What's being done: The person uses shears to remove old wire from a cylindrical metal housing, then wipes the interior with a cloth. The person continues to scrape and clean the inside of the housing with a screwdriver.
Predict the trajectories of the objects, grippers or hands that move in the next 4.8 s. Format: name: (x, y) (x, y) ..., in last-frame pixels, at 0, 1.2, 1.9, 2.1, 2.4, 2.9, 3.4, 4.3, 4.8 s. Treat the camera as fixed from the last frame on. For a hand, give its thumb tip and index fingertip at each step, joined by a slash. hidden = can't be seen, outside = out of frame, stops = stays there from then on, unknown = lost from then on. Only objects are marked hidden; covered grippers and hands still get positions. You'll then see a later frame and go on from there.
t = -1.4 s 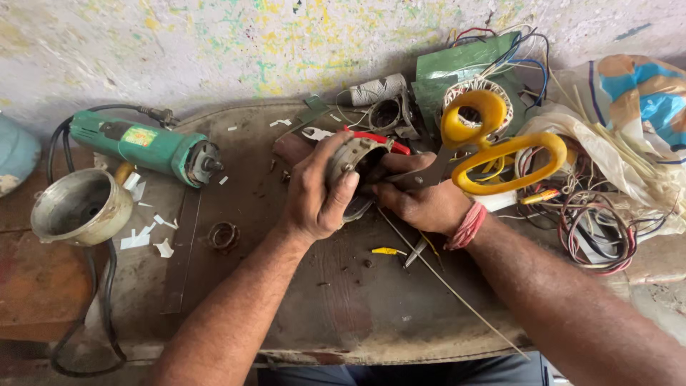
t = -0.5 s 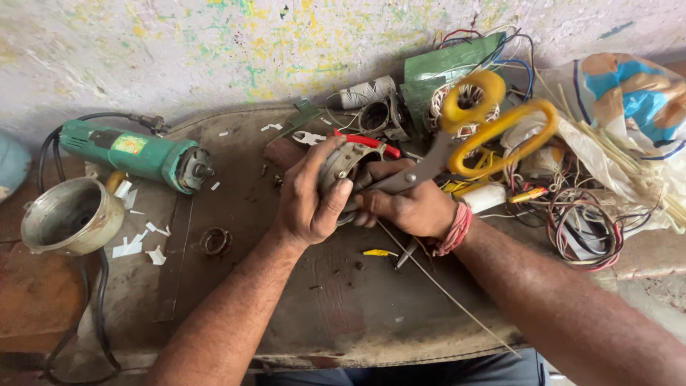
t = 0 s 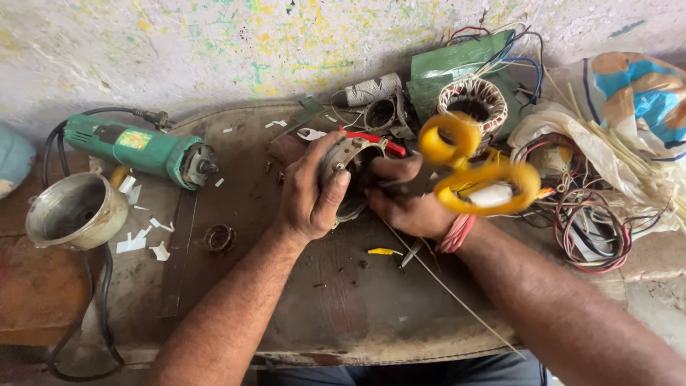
yellow-handled shears: (445, 177) (461, 167) (450, 168) (471, 176) (452, 156) (455, 170) (466, 187) (466, 175) (452, 188)
right hand: (372, 201)/(375, 193) (374, 195)/(369, 190) (363, 210)/(361, 207) (374, 200)/(372, 191) (364, 204)/(362, 201) (375, 195)/(371, 188) (383, 197)/(386, 187) (388, 207)/(383, 196) (381, 207)/(377, 198)

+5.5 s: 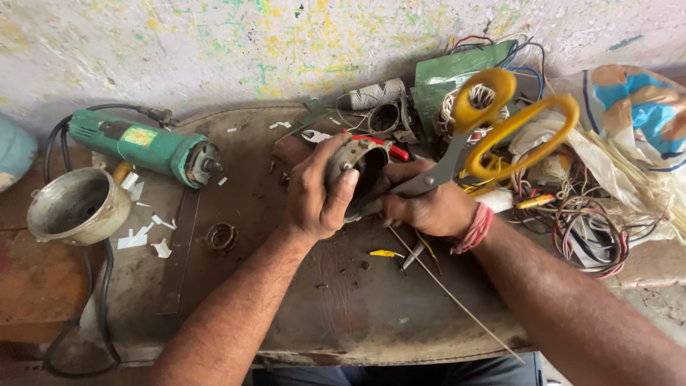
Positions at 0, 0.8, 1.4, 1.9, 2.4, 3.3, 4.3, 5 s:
yellow-handled shears: (461, 159) (465, 160) (475, 161) (485, 171) (460, 232) (550, 134) (525, 142) (496, 139)
cylindrical metal housing: (358, 177) (358, 173) (360, 178) (355, 177) (357, 175) (342, 224) stops
left hand: (351, 172)/(346, 135) (353, 171)/(345, 130) (353, 175)/(346, 138) (349, 169)/(343, 134) (351, 169)/(343, 133) (336, 181)/(328, 173) (344, 159)/(344, 165) (298, 141)/(308, 132)
right hand: (381, 206)/(376, 202) (378, 212)/(377, 211) (392, 204)/(386, 194) (399, 201)/(393, 189) (393, 209)/(392, 196) (430, 152)/(426, 144) (414, 161)/(414, 153) (372, 148)/(375, 136)

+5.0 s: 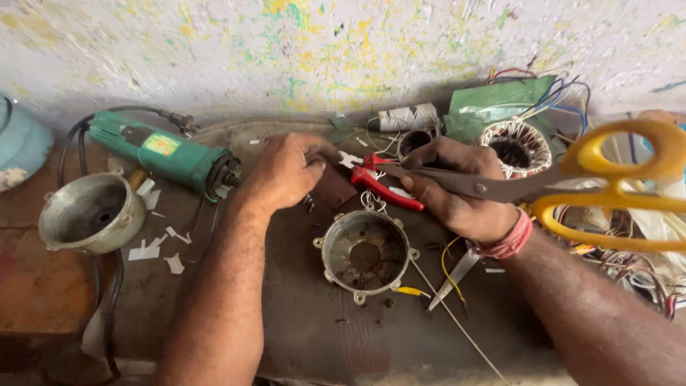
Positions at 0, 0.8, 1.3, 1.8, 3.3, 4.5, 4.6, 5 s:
yellow-handled shears: (547, 188) (527, 185) (535, 186) (533, 189) (489, 231) (493, 193) (488, 184) (476, 151)
cylindrical metal housing: (364, 253) (364, 253) (364, 253) (364, 253) (366, 215) (391, 180) (391, 183) (391, 186)
left hand: (325, 164)/(335, 155) (305, 163)/(306, 120) (322, 152)/(327, 145) (306, 154)/(286, 148) (374, 160)/(362, 169) (362, 149)/(373, 133) stops
right hand: (408, 182)/(411, 169) (408, 184)/(412, 172) (411, 184)/(413, 170) (411, 187)/(413, 170) (382, 222)/(374, 211) (386, 211)/(393, 204) (387, 207)/(395, 203) (393, 196)/(400, 196)

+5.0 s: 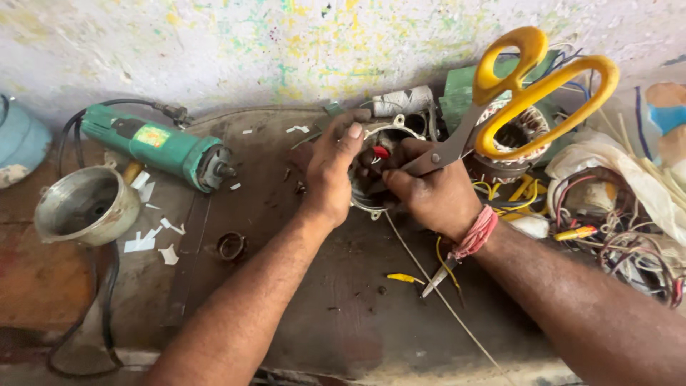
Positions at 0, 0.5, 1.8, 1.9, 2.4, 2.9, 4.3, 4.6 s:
yellow-handled shears: (474, 127) (488, 144) (489, 135) (480, 163) (471, 155) (470, 157) (473, 175) (476, 175)
cylindrical metal housing: (383, 166) (387, 159) (393, 156) (397, 153) (370, 161) (375, 161) (375, 160) (380, 164)
left hand: (354, 127)/(366, 116) (354, 124)/(368, 112) (354, 131)/(376, 111) (368, 147)/(378, 109) (345, 134)/(357, 117) (358, 137)/(352, 113) (362, 136)/(357, 117) (366, 143)/(359, 117)
right hand: (387, 177)/(393, 177) (386, 173)/(393, 173) (390, 180)/(394, 181) (398, 184)/(402, 176) (390, 183)/(393, 174) (393, 183)/(402, 175) stops

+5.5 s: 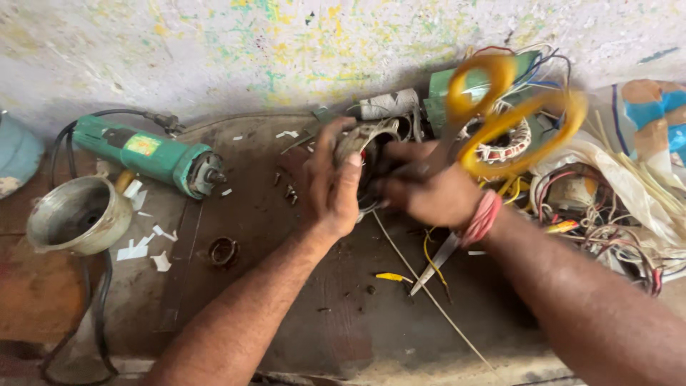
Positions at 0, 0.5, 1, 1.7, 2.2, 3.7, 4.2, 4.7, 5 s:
yellow-handled shears: (456, 142) (470, 128) (470, 156) (470, 131) (447, 162) (451, 201) (455, 206) (460, 200) (460, 195)
cylindrical metal housing: (368, 161) (371, 156) (355, 187) (360, 189) (358, 192) (358, 204) stops
left hand: (351, 153)/(346, 120) (352, 145)/(346, 115) (345, 144)/(349, 134) (362, 155)/(360, 138) (358, 152)/(357, 136) (357, 150)/(360, 167) stops
right hand: (381, 184)/(384, 179) (381, 183)/(383, 183) (392, 187)/(397, 179) (391, 182)/(392, 178) (382, 200)/(382, 190) (369, 208)/(363, 199) (369, 203)/(364, 196) (374, 205)/(371, 197) (372, 208)/(367, 202)

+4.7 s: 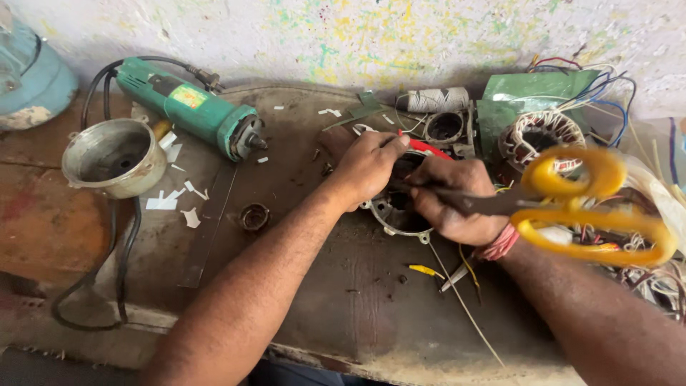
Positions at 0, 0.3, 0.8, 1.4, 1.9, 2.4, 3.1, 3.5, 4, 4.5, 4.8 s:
yellow-handled shears: (520, 204) (521, 198) (512, 212) (683, 135) (602, 132) (641, 140) (603, 79) (470, 140) (443, 151) stops
cylindrical metal housing: (401, 194) (400, 196) (400, 195) (393, 197) (419, 220) stops
dirty pale pink cloth: hidden hidden hidden hidden hidden hidden hidden hidden outside outside (501, 246)
left hand: (405, 139)/(407, 154) (405, 140)/(407, 153) (406, 140)/(403, 155) (350, 174)/(352, 164) (406, 201)/(399, 182) (434, 189)/(437, 186) (334, 196)/(318, 145) (327, 201)/(333, 182) (231, 194)/(285, 182) (336, 190)/(400, 174) (490, 246)/(527, 265)
right hand: (420, 196)/(417, 188) (418, 199)/(414, 192) (415, 201)/(407, 192) (556, 117)/(500, 144) (481, 148)/(461, 173) (487, 174)/(470, 183) (503, 156)/(499, 143) (468, 166)/(486, 138) unknown

